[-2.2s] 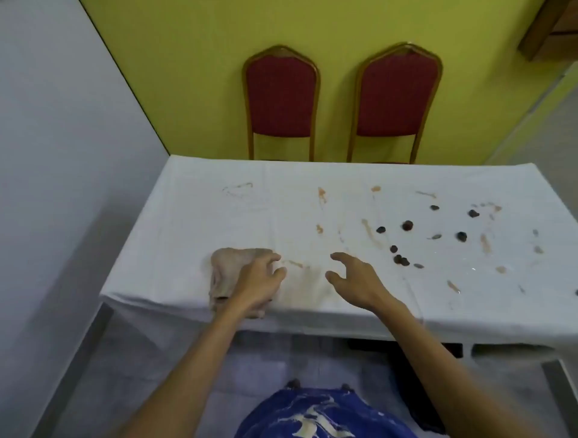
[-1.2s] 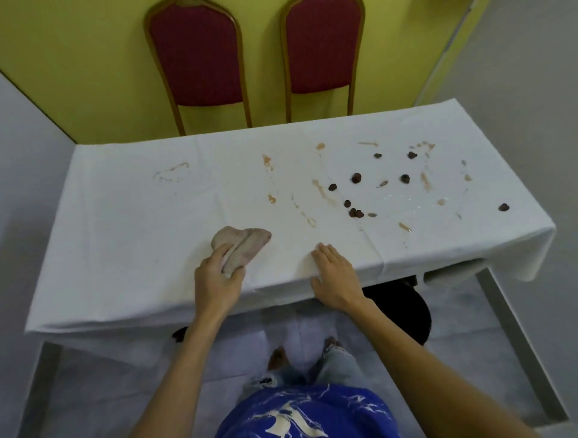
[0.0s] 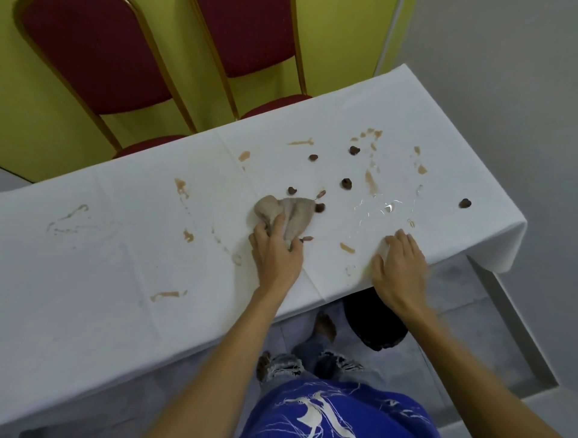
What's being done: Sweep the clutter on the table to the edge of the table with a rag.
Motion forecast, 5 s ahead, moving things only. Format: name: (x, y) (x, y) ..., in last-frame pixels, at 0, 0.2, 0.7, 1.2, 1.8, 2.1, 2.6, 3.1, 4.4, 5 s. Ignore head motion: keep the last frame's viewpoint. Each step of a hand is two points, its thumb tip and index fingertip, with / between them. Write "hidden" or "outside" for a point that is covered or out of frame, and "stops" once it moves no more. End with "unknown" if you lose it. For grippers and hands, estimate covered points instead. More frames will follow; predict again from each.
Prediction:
beige rag: (284, 219) (315, 214) (279, 193) (302, 134) (344, 149) (359, 139) (350, 178) (479, 198) (294, 197) (294, 207)
bunch of dark brown scraps: (319, 200) (335, 212) (329, 225) (335, 217) (336, 225) (336, 225) (342, 220) (352, 235) stops
left hand: (294, 239)/(283, 212) (315, 234)/(309, 207) (284, 214)/(276, 189) (301, 149)/(295, 129) (330, 164)/(340, 143) (343, 145)/(358, 131) (328, 182)/(351, 171) (462, 192)/(477, 197) (292, 202)/(298, 190) (299, 227)/(297, 203)
right hand: (380, 258)/(391, 241) (381, 258)/(391, 241) (380, 257)/(392, 241) (381, 255)/(390, 242) (381, 255)/(396, 232) (383, 258)/(396, 235) (381, 255)/(399, 229) (386, 254)/(400, 226) (383, 269)/(404, 244) (382, 269)/(402, 243)

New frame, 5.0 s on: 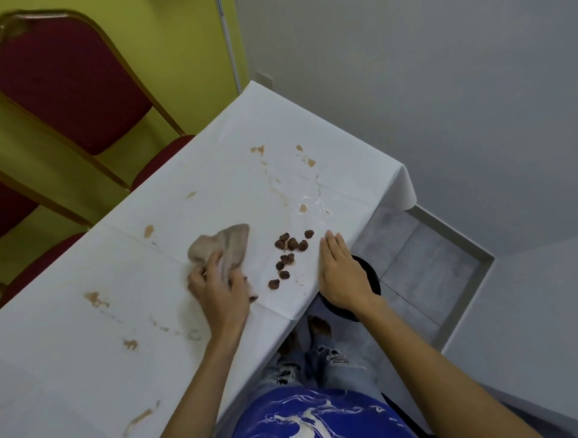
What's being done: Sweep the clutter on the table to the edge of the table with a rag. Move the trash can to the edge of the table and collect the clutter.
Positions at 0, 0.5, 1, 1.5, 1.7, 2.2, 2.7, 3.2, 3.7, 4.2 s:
beige rag: (222, 254) (275, 231) (249, 232) (258, 237) (259, 238) (261, 243) stops
black lined trash can: (352, 287) (352, 287) (352, 287) (352, 287) (352, 287) (352, 287) (352, 287) (351, 285) (360, 286) (395, 297)
bunch of dark brown scraps: (288, 254) (303, 243) stops
left hand: (234, 273)/(221, 252) (294, 247)/(271, 224) (265, 253)/(248, 226) (275, 249)/(253, 233) (284, 273)/(273, 254) (365, 313)/(356, 296) (348, 307)/(337, 292) (328, 295)/(331, 276) (331, 294)/(331, 275) (353, 312)/(346, 281)
right hand: (324, 264)/(328, 233) (324, 266)/(326, 234) (323, 265)/(326, 233) (322, 263)/(327, 237) (339, 260)/(339, 242) (397, 299)/(393, 288) (381, 296)/(384, 285) (368, 289)/(374, 276) (387, 300)/(388, 279) (437, 315)/(435, 282)

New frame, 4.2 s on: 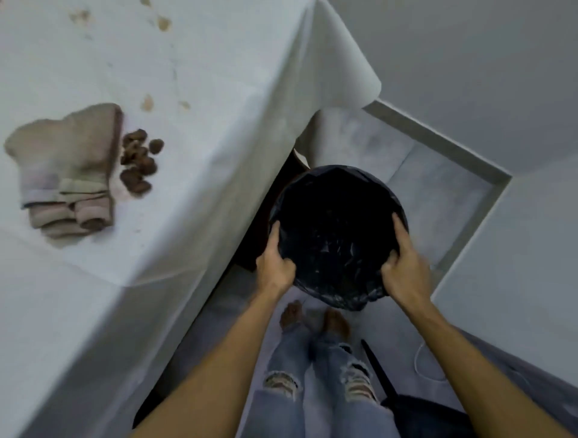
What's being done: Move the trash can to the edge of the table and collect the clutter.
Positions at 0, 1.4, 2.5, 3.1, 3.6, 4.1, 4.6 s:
beige rag: (68, 167) (68, 167) (88, 144) (164, 151) (89, 139) (203, 183) (125, 164)
black lined trash can: (339, 237) (279, 251) (277, 234) (273, 232) (276, 231) (280, 233) (276, 239)
bunch of dark brown scraps: (139, 162) (139, 162) (139, 162) (243, 176) (313, 235) stops
left hand: (282, 261)/(276, 221) (199, 301)/(198, 246) (76, 154)/(80, 124) (151, 167)/(152, 134) (53, 159)/(48, 113) (179, 206)/(187, 170) (103, 181)/(99, 151)
right hand: (398, 257)/(397, 211) (350, 289)/(341, 212) (354, 255)/(347, 186) (359, 247)/(347, 175) (363, 249)/(355, 176) (364, 245)/(356, 174) (362, 254)/(355, 188)

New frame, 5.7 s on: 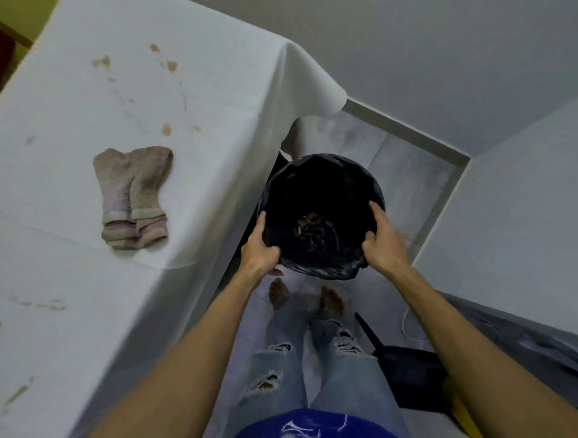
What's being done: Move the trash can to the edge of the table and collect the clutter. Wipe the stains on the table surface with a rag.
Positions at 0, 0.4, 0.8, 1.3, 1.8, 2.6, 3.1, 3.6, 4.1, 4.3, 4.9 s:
beige rag: (134, 196) (134, 196) (134, 196) (134, 196) (134, 196) (134, 196) (134, 196) (143, 190) (165, 159) (165, 155) (197, 72)
black lined trash can: (322, 216) (322, 216) (321, 207) (319, 202) stops
left hand: (274, 248)/(262, 208) (290, 236)/(281, 209) (296, 223)/(287, 202) (296, 220)/(289, 196) (314, 208)/(301, 182) (101, 237)/(89, 211) (62, 204)/(79, 200) (92, 174)/(110, 193) (101, 190)/(92, 180) (99, 189)/(69, 177) (93, 186)/(67, 181)
right hand: (372, 234)/(372, 200) (355, 232)/(361, 207) (348, 219)/(351, 199) (345, 215)/(346, 197) (333, 196)/(342, 177) (207, 205)/(209, 177) (139, 181)/(138, 190) (115, 168)/(131, 173) (171, 118)/(182, 81) (131, 178)/(149, 133) (178, 82)/(185, 60)

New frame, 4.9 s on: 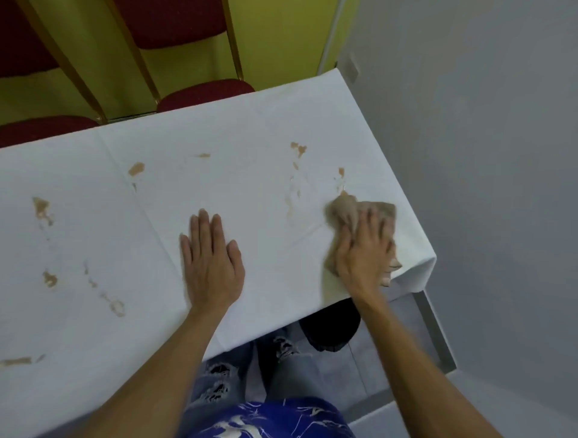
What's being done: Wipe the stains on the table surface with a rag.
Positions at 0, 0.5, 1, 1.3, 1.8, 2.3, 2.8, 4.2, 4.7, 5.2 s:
beige rag: (364, 230) (358, 201) (342, 178) (280, 184) (266, 170) (222, 173) (176, 169) (142, 231) (170, 278) (137, 297)
left hand: (228, 243)/(210, 218) (227, 242)/(210, 218) (228, 243)/(210, 219) (227, 244)/(210, 220) (227, 245)/(209, 220) (228, 244)/(211, 219) (225, 241)/(208, 218) (214, 275)/(190, 259) (126, 361)/(90, 349) (77, 388)/(24, 416)
right hand: (348, 229)/(360, 211) (343, 200)/(351, 183) (335, 175)/(339, 160) (280, 199)/(267, 177) (271, 189)/(255, 162) (217, 191)/(200, 178) (168, 188)/(152, 177) (157, 251)/(127, 246) (186, 310)/(161, 300) (145, 330)/(118, 315)

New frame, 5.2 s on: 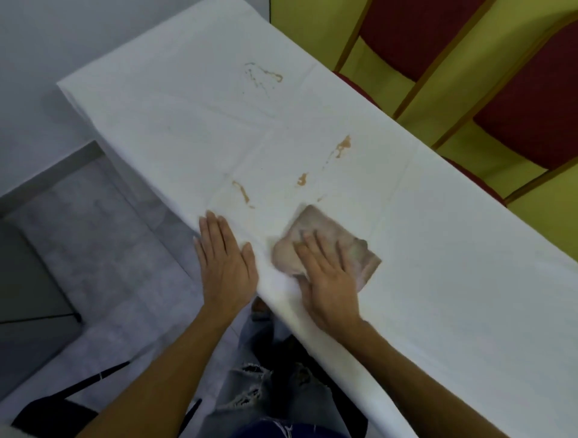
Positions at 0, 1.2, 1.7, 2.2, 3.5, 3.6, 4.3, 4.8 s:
beige rag: (325, 249) (280, 166) (261, 157) (272, 137) (286, 149) (275, 155) (230, 99) (224, 86)
left hand: (244, 244)/(216, 221) (243, 242)/(215, 220) (191, 207)/(168, 188) (192, 207)/(169, 187) (236, 162)/(213, 137) (207, 159)/(186, 130) (125, 121)/(106, 107) (123, 122)/(104, 107)
right hand: (303, 270)/(304, 242) (270, 176)/(267, 151) (254, 171)/(247, 144) (271, 153)/(263, 128) (260, 161)/(264, 143) (257, 170)/(255, 148) (214, 101)/(214, 89) (208, 91)/(214, 77)

